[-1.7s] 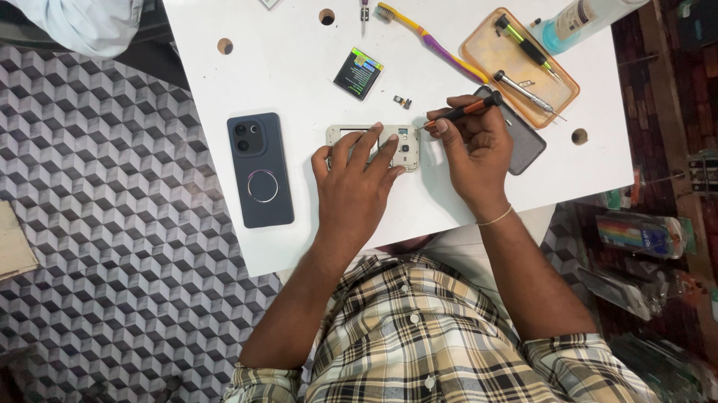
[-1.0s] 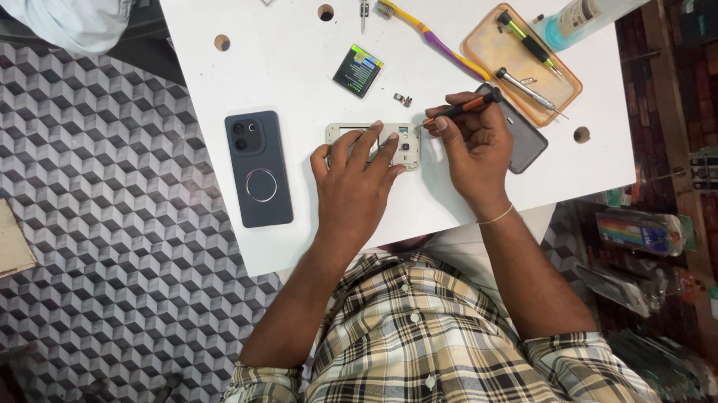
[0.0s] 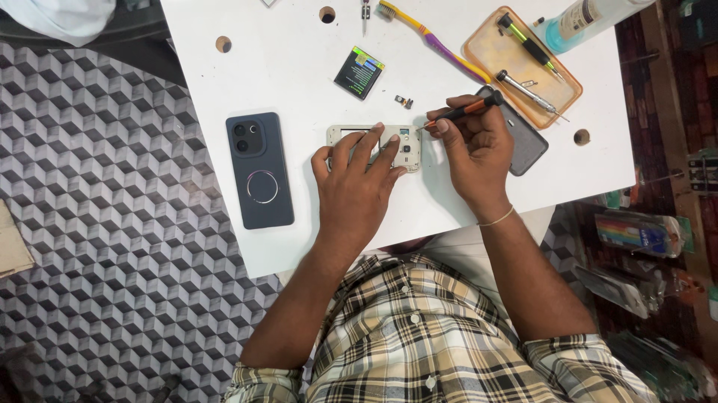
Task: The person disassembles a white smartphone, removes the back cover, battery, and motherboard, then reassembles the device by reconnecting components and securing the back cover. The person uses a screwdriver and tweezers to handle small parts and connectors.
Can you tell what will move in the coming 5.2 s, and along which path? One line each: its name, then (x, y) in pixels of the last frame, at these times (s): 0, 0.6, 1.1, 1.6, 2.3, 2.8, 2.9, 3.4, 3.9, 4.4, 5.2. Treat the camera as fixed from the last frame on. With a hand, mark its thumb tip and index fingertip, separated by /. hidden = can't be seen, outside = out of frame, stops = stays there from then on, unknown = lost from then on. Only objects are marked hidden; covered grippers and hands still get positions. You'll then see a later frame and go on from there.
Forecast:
black and orange screwdriver: (463, 111) (455, 115) (428, 110) (428, 109) (419, 116) (422, 103) (422, 103) (419, 102) (423, 116) (430, 111) (427, 108)
left hand: (402, 176)/(394, 141) (401, 171)/(392, 141) (421, 114)/(431, 102) (425, 124)/(430, 95) (431, 134)/(446, 115) (425, 115)/(432, 100) (426, 117)/(425, 103) (434, 114)/(407, 106) (433, 129)/(424, 116) (425, 126)/(429, 112) (428, 120)/(430, 104)
right hand: (441, 121)/(452, 104) (433, 124)/(440, 105) (424, 133)/(421, 122) (418, 124)/(426, 114) (418, 128)/(413, 122) (413, 127)/(413, 114) (416, 125)/(424, 109) (427, 128)/(416, 119) (419, 140)/(429, 119) (409, 133)/(413, 123) (415, 132)/(419, 119)

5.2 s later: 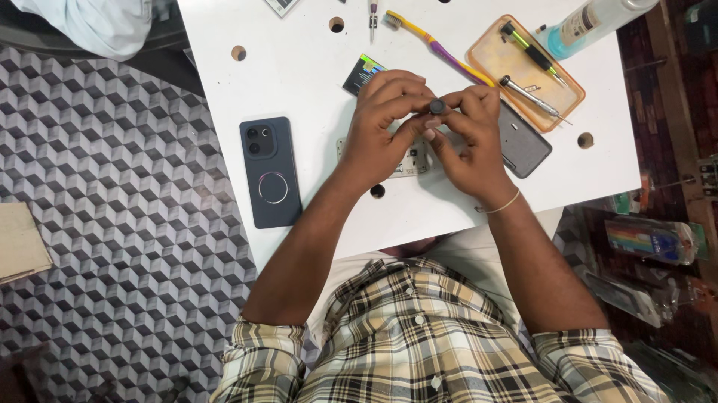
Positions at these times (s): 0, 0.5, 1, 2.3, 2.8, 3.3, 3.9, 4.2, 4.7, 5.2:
black and orange screwdriver: (434, 111) (432, 112) (434, 105) (442, 119) (432, 122) (417, 119) (420, 109) (426, 103) stops
left hand: (435, 123)/(437, 107) (440, 130)/(432, 113) (435, 121)/(422, 111) (369, 190)/(364, 168) (369, 187)/(364, 166) (369, 187)/(363, 164) (366, 182)/(363, 163) (362, 184)/(359, 165) stops
right hand: (423, 135)/(427, 122) (424, 136)/(428, 119) (431, 133)/(468, 98) (425, 122)/(457, 94) (424, 129)/(433, 106) (407, 136)/(416, 106) (416, 114)/(413, 84) (421, 107)/(432, 71) (425, 115)/(435, 79) (416, 121)/(436, 87)

